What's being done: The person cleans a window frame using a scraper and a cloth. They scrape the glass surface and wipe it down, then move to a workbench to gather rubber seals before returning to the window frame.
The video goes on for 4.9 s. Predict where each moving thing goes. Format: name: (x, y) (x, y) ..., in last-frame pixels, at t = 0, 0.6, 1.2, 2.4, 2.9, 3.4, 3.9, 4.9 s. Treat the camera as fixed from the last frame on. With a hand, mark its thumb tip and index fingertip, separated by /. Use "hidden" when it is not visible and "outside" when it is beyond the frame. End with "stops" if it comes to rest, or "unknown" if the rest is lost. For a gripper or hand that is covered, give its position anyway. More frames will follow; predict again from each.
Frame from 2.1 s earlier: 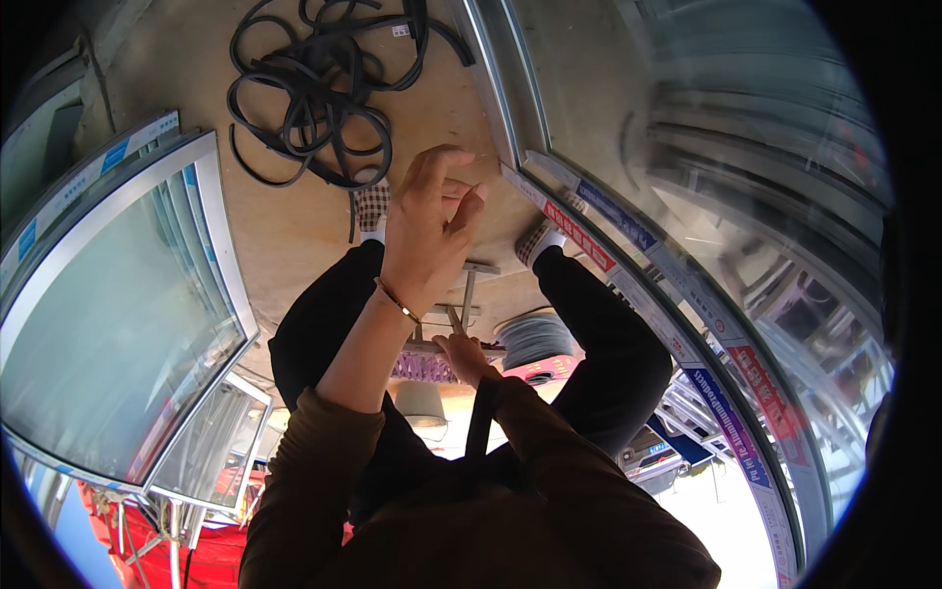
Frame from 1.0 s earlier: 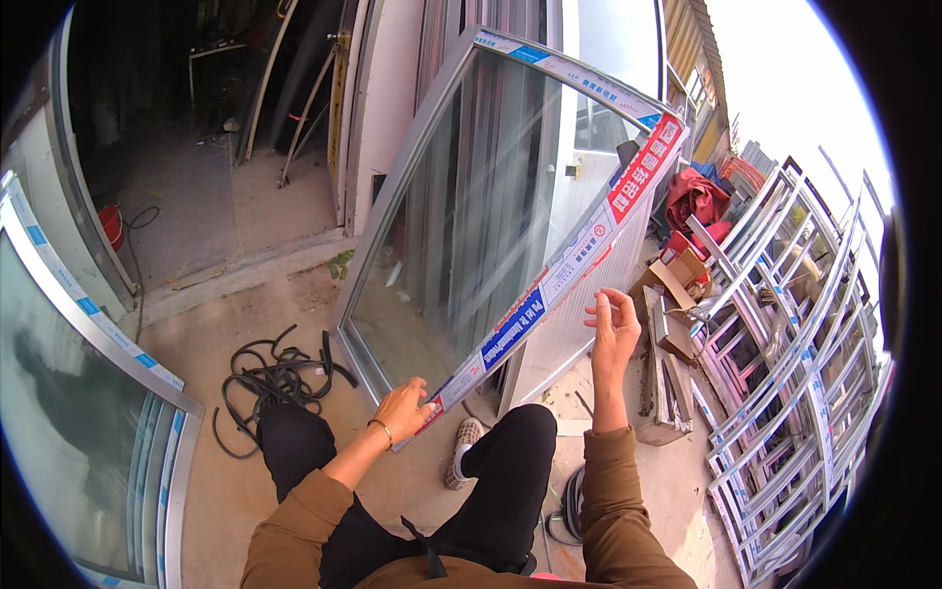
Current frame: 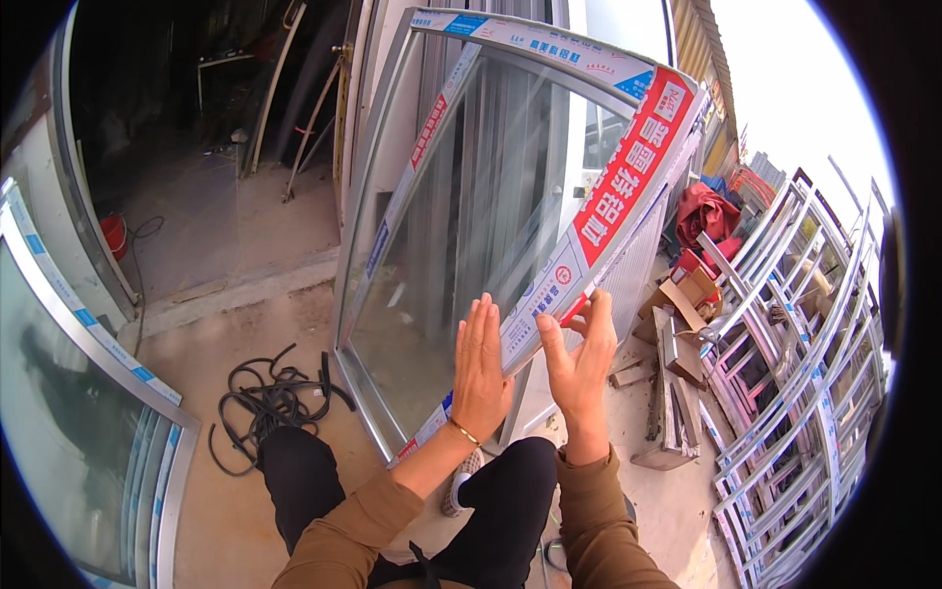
aluminium-framed glass window sash with red and blue tape: (478, 221) (448, 235) (452, 225) (468, 244) (485, 243) (500, 240) (526, 261) (523, 313)
left hand: (505, 365)/(489, 308) (460, 387)/(430, 325) (470, 385)/(439, 321) (487, 384)/(467, 321) (498, 397)/(487, 333) (503, 400)/(493, 331) (519, 433)/(525, 375) (432, 433)/(412, 431)
right hand: (532, 316)/(563, 301) (605, 283)/(625, 262) (608, 233)/(609, 232) (609, 302)/(634, 252) (526, 321)/(585, 258) (535, 317)/(591, 257) (578, 372)/(637, 313) (434, 422)/(411, 434)

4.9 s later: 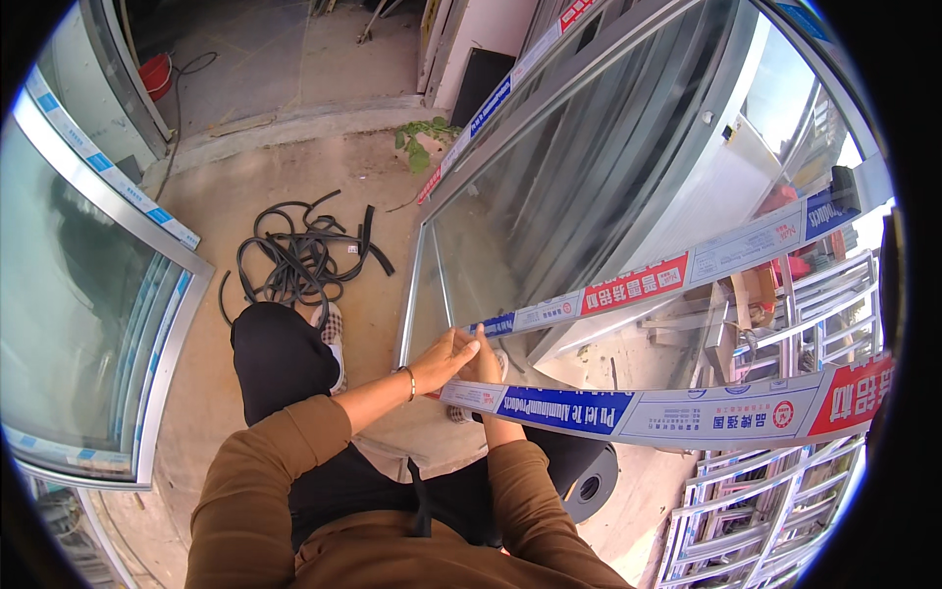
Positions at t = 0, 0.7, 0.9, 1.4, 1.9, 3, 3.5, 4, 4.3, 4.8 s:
aluminium-framed glass window sash with red and blue tape: (618, 236) (596, 249) (592, 252) (585, 259) (582, 260) (572, 326) (555, 325) (551, 324) (554, 324) (567, 290)
left hand: (479, 345)/(453, 329) (474, 340)/(449, 294) (474, 340)/(449, 293) (476, 337)/(449, 292) (476, 335)/(449, 290) (430, 377)/(421, 372) stops
right hand: (480, 325)/(449, 329) (475, 300)/(447, 294) (474, 300)/(447, 294) unknown

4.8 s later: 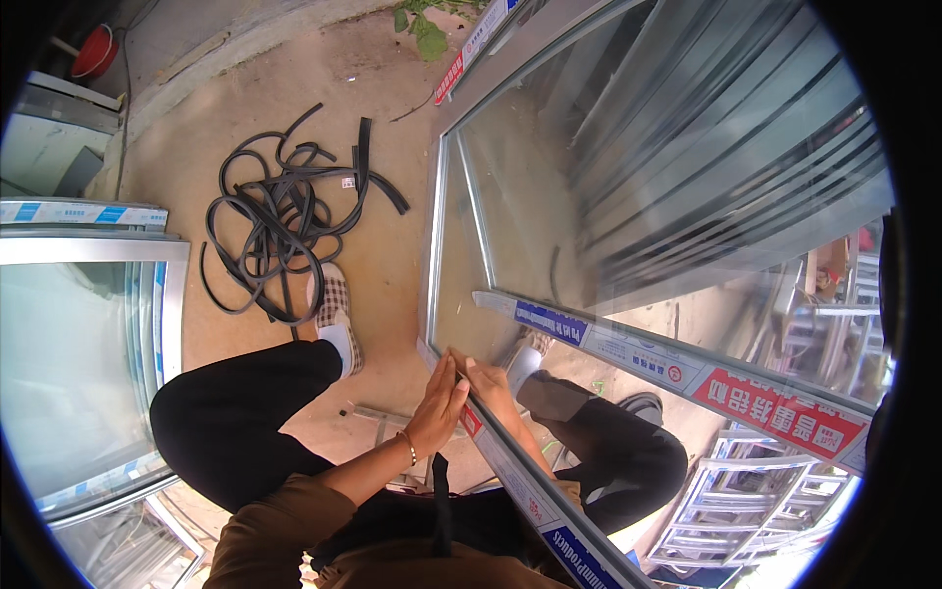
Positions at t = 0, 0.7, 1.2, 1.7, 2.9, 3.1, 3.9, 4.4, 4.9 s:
aluminium-framed glass window sash with red and blue tape: (655, 258) (832, 218) hidden hidden hidden hidden hidden hidden hidden
left hand: (465, 383)/(451, 355) (491, 378)/(471, 336) (528, 483)/(527, 403) (560, 568)/(573, 572) (534, 568)/outside (541, 560)/outside (602, 571)/outside unknown
right hand: (469, 360)/(449, 359) (693, 481)/(667, 416) unknown

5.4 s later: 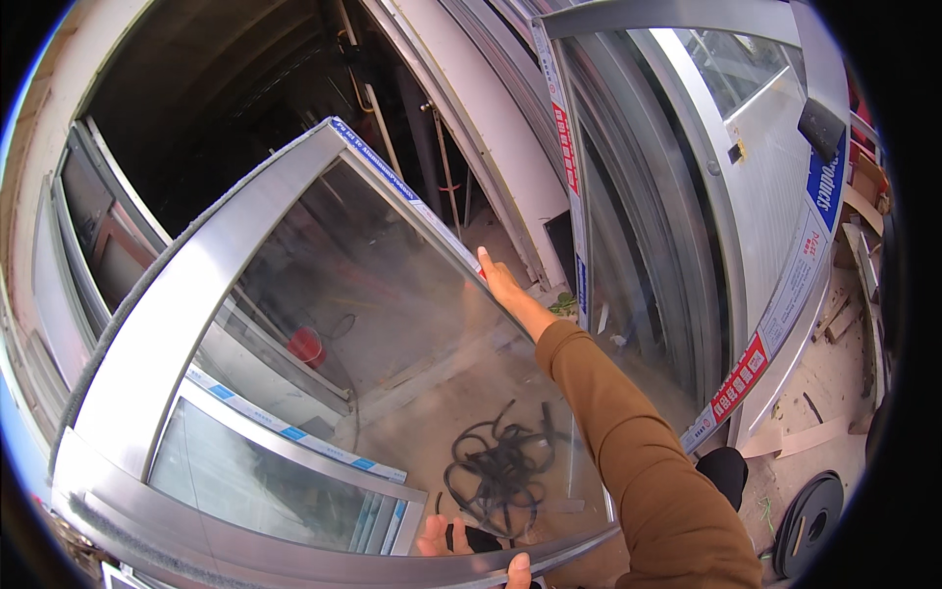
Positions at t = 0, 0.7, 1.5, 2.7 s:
aluminium-framed glass window sash with red and blue tape: (375, 368) (291, 404) (361, 537) (744, 488)
left hand: (514, 556)/(433, 530) outside/(307, 584) (104, 458)/(138, 431) (500, 209)/(526, 226)
right hand: (481, 249)/(477, 283) (467, 210)/(463, 247) (785, 365)/(750, 368) unknown

